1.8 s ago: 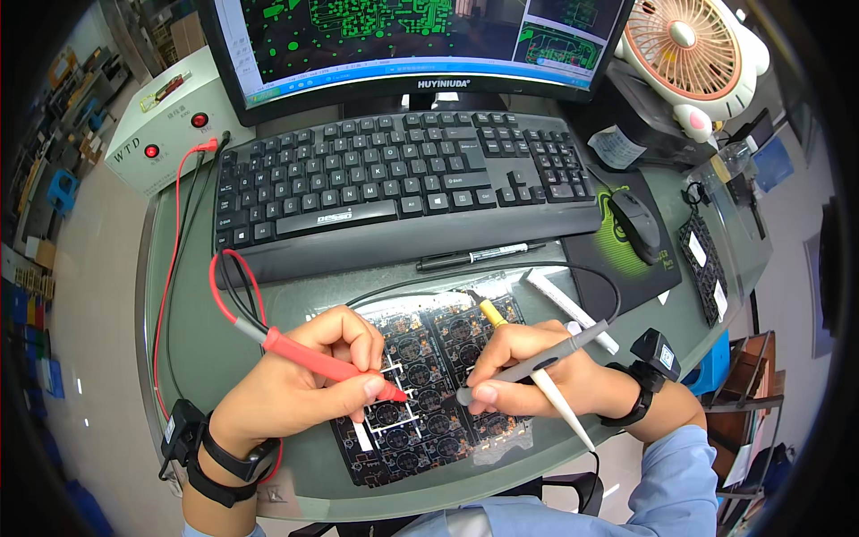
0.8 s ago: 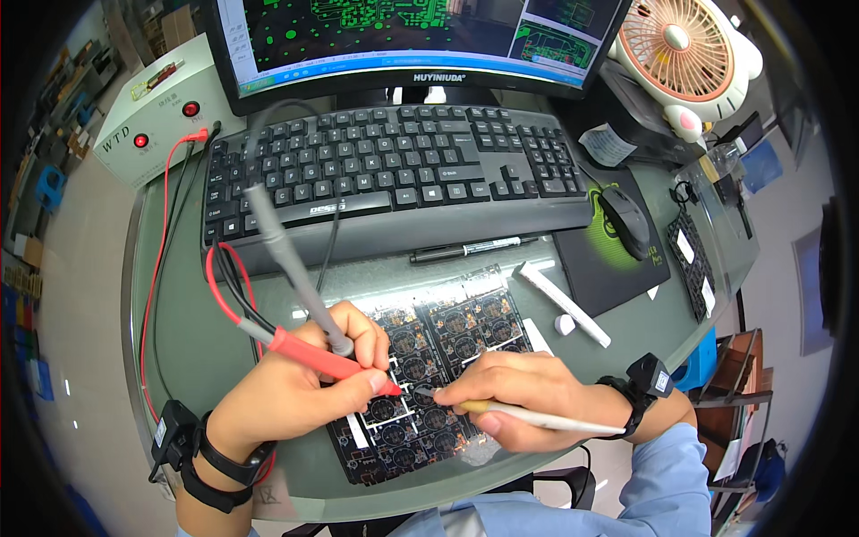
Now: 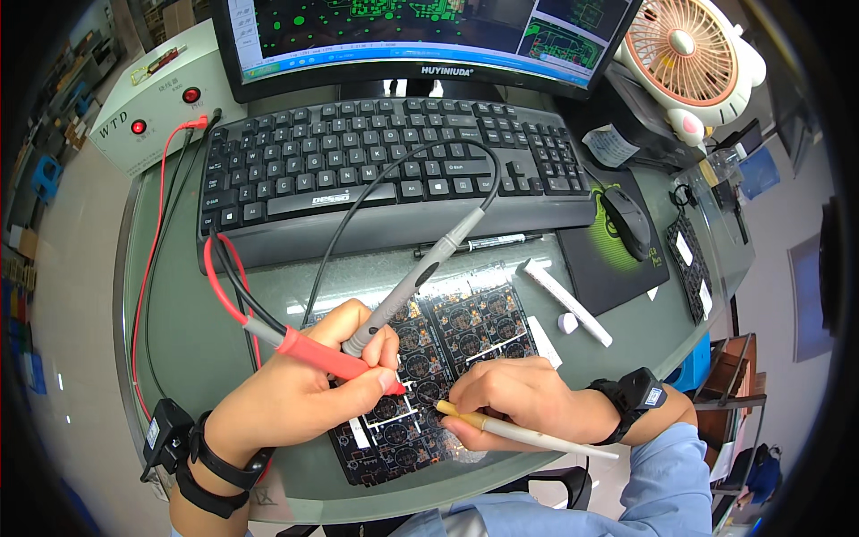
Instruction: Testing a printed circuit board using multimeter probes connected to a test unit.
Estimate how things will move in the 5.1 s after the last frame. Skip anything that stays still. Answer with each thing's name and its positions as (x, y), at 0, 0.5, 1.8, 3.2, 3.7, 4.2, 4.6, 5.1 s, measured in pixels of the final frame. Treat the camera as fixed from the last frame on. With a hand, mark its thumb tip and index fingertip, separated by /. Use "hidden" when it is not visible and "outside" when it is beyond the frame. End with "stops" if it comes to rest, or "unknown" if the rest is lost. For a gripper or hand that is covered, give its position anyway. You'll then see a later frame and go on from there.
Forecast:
gray multimeter probe: (411, 283) (412, 282) (412, 283) (534, 361) stops
white craft knife with yellow collar: (521, 434) hidden (515, 440) (539, 384) stops

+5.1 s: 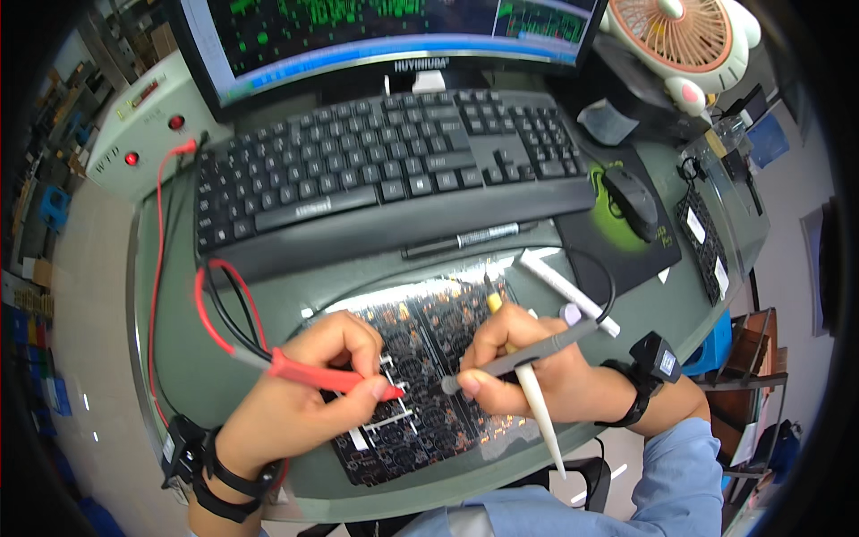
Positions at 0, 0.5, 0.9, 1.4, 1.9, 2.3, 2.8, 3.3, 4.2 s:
red multimeter probe: (326, 379) (343, 370) (347, 373) (331, 373) (335, 380) stops
gray multimeter probe: (523, 356) (511, 333) (515, 328) (543, 345) (540, 367) (536, 366) (533, 368) (532, 369) (525, 369)
white craft knife with yellow collar: (528, 379) (527, 367) (527, 366) (542, 372) (535, 387) (532, 386) (529, 388) (527, 388) (514, 391)
right hand: (457, 389)/(486, 370) (462, 368)/(462, 363) (461, 378)/(476, 361) (474, 383)/(496, 364) (467, 398)/(491, 377) (467, 399)/(489, 375) (465, 401)/(482, 377) (462, 405)/(480, 379) (451, 400)/(481, 378)

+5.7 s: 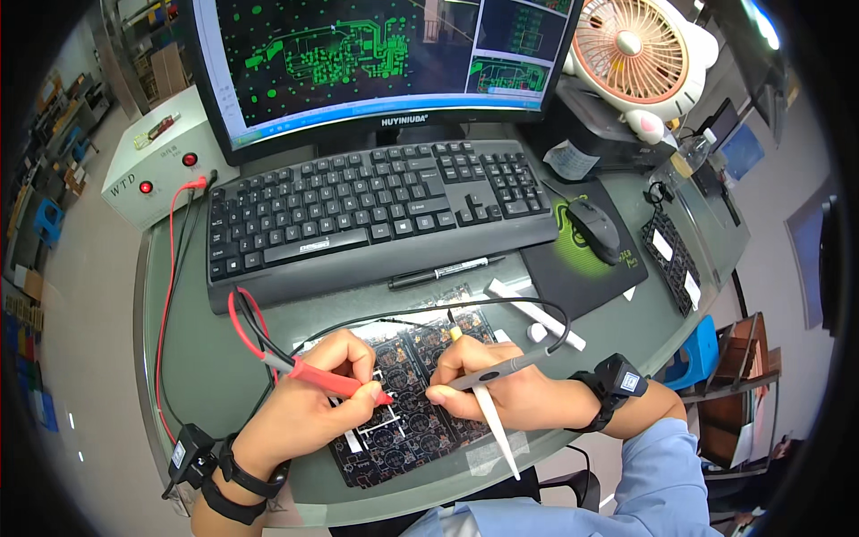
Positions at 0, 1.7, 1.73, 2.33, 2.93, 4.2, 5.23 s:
red multimeter probe: (334, 383) (326, 380) (326, 380) (319, 374) (312, 372) hidden hidden
gray multimeter probe: (494, 372) (501, 382) (501, 382) (495, 377) (495, 377) hidden (439, 286)
white craft knife with yellow collar: (483, 396) (489, 400) (489, 400) (491, 394) (486, 390) hidden (441, 329)
left hand: (379, 394)/(360, 384) (374, 389)/(355, 380) (373, 389)/(355, 380) (365, 380)/(348, 369) (357, 372)/(340, 363) (318, 359)/(302, 352) unknown
right hand: (431, 403)/(450, 384) (434, 409)/(457, 389) (434, 409)/(457, 389) (438, 408)/(448, 380) (434, 403)/(448, 378) (383, 379)/(394, 375) (397, 338)/(398, 343)

